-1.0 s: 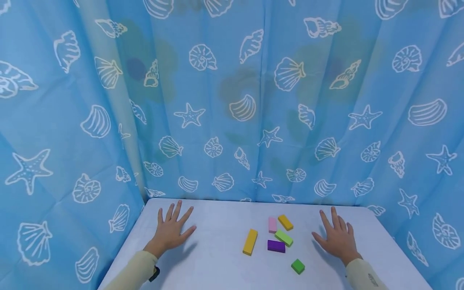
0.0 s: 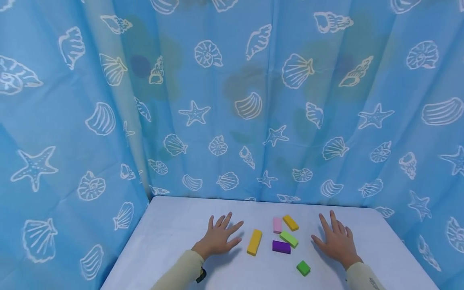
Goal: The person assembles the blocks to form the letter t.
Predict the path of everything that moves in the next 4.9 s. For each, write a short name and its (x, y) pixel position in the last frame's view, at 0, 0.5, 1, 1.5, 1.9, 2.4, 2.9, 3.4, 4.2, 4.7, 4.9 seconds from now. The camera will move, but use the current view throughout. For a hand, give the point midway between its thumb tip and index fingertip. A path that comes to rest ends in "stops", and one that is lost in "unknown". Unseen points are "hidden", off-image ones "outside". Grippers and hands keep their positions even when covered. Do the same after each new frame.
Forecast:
long yellow block: (254, 242) (254, 242) (253, 242) (243, 244) (238, 246) (236, 247) stops
left hand: (246, 227) (259, 236) (259, 240) (249, 243) (245, 245) (243, 247) stops
right hand: (317, 224) (313, 224) (309, 224) (306, 223) (301, 222) (295, 221) (287, 222) (279, 224) (272, 237) (278, 242) (278, 242)

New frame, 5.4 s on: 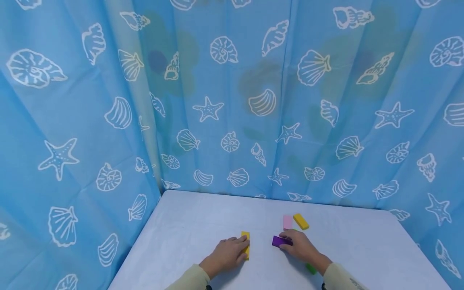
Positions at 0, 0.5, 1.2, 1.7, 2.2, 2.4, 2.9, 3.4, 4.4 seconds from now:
purple block: (281, 242) (278, 242) (271, 237) (265, 231) (257, 225) (254, 224) (247, 224) (242, 225) (239, 228)
right hand: (281, 237) (282, 236) (276, 232) (270, 226) (263, 220) (259, 219) (254, 218) (249, 219) (246, 221)

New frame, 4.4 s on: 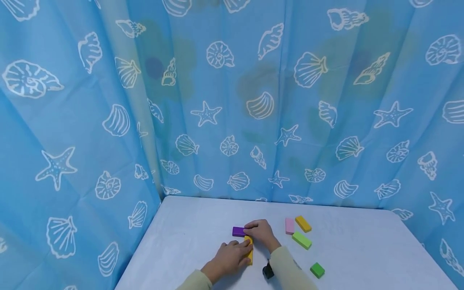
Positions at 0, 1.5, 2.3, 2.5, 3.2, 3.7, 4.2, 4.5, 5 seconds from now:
right hand: (248, 225) (248, 226) (248, 225) (249, 225) (251, 222) (258, 220) (266, 217) (271, 216) (279, 212)

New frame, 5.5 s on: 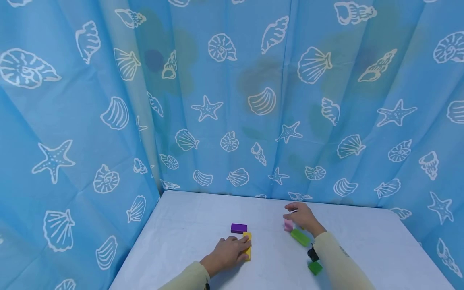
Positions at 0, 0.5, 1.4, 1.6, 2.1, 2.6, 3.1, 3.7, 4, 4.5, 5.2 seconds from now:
pink block: (289, 224) (289, 224) (285, 224) (283, 224) (277, 226) (275, 224) (270, 227) (269, 227) (268, 228) (266, 227) (263, 226)
right hand: (286, 210) (289, 214) (284, 216) (282, 217) (276, 218) (275, 222) (269, 224) (272, 219) (272, 220) (269, 222) (267, 221)

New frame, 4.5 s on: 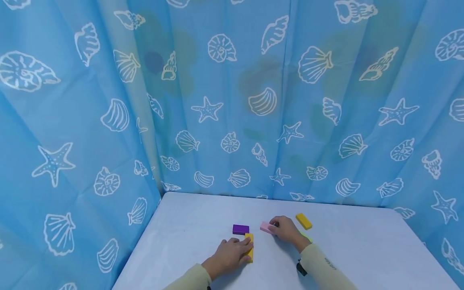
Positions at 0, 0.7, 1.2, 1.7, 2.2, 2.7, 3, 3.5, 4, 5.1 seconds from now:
pink block: (268, 228) (265, 228) (265, 228) (264, 228) (263, 228) (259, 230) stops
right hand: (271, 223) (269, 222) (269, 224) (269, 223) (268, 224) (263, 222) (263, 225) stops

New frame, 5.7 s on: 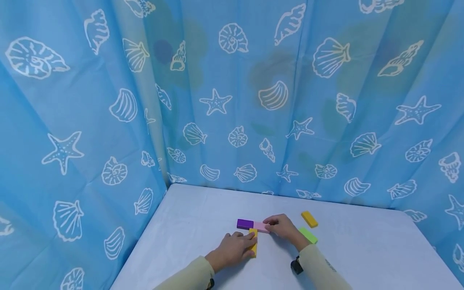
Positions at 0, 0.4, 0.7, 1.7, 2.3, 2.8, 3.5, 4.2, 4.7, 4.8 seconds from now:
right hand: (267, 222) (266, 222) (266, 221) (252, 218) (252, 217) (261, 212) (279, 209) (295, 213) (301, 221) (303, 223)

